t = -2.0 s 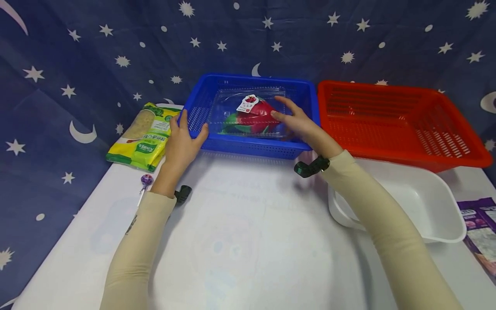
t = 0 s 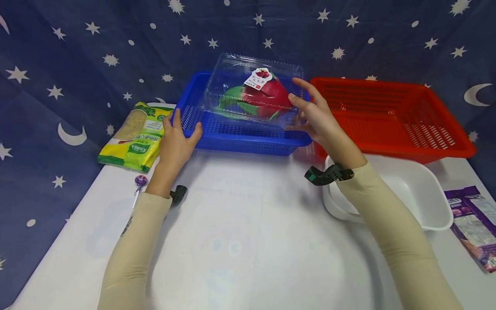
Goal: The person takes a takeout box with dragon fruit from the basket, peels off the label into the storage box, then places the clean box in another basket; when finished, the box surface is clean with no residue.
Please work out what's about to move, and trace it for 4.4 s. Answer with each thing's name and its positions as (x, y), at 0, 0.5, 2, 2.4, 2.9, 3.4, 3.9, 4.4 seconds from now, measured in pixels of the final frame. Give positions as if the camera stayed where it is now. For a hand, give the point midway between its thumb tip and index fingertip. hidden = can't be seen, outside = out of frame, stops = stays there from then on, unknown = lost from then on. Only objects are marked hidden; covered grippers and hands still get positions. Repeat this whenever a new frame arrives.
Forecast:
clear takeout box with dragon fruit: (252, 92) (256, 96) (268, 137) (268, 157) (265, 178) (259, 188) stops
white and red fruit label sticker: (258, 78) (263, 80) (275, 122) (272, 143) (271, 167) (265, 177) (261, 178) (258, 179)
left hand: (187, 115) (188, 115) (210, 110) (209, 126) (210, 143) (214, 155) (217, 156) (218, 161)
right hand: (290, 87) (300, 90) (318, 128) (316, 149) (315, 180) (305, 192) (298, 192) (295, 195)

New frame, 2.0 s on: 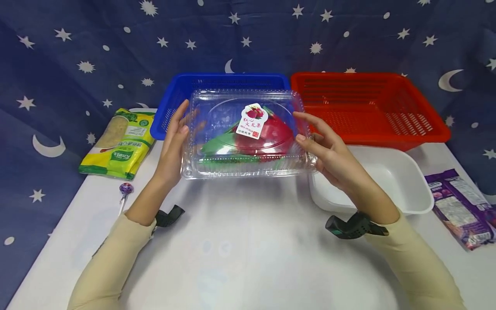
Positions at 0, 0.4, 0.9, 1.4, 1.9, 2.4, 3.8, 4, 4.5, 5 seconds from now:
clear takeout box with dragon fruit: (246, 135) (247, 155) (246, 176) (242, 187) stops
white and red fruit label sticker: (252, 121) (250, 141) (251, 165) (247, 175) (244, 176) (241, 178) stops
left hand: (187, 112) (187, 128) (189, 145) (196, 156) (201, 157) (201, 162) stops
right hand: (295, 124) (295, 144) (295, 175) (287, 187) (282, 188) (279, 191) (267, 180) (259, 179) (252, 169) (248, 165)

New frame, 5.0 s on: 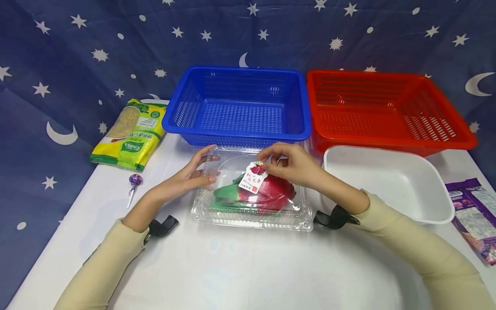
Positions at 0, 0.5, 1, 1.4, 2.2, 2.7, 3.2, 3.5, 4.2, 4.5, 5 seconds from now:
white and red fruit label sticker: (253, 177) (254, 178) (252, 180) (254, 179) (256, 177) (258, 179) (264, 172) (265, 170) (291, 170) (310, 175) (338, 176)
right hand: (261, 164) (257, 164) (258, 166) (259, 165) (264, 163) (266, 164) (271, 159) (279, 160) (304, 166) (322, 170) (352, 174)

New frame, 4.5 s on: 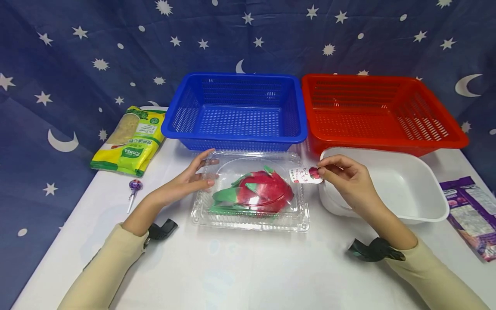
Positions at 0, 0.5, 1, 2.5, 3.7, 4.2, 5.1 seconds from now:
white and red fruit label sticker: (306, 176) (334, 176) (353, 189) stops
right hand: (318, 170) (347, 174) (364, 184) (370, 180) (425, 160) (442, 147) (453, 133)

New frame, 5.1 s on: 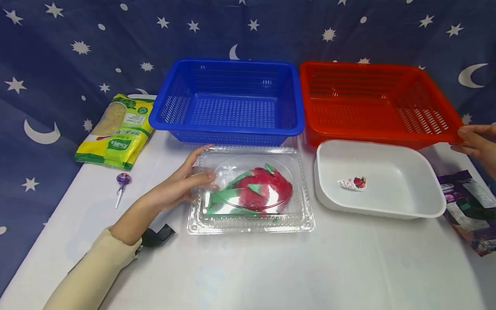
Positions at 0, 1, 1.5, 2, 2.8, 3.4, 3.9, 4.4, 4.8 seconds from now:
clear takeout box with dragon fruit: (250, 189) (261, 182) (269, 170) (301, 151) (345, 126) (363, 109) (368, 94) (368, 85) (368, 89)
left hand: (210, 159) (209, 155) (214, 139) (244, 120) (288, 97) (307, 84) (314, 71) (322, 61) (333, 64)

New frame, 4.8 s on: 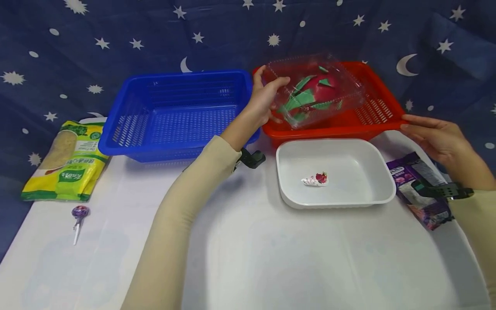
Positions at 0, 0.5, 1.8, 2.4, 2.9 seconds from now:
clear takeout box with dragon fruit: (312, 90) (316, 99) (320, 99) (326, 98) (324, 99)
left hand: (275, 70) (286, 75) (297, 91) (299, 100) (292, 102)

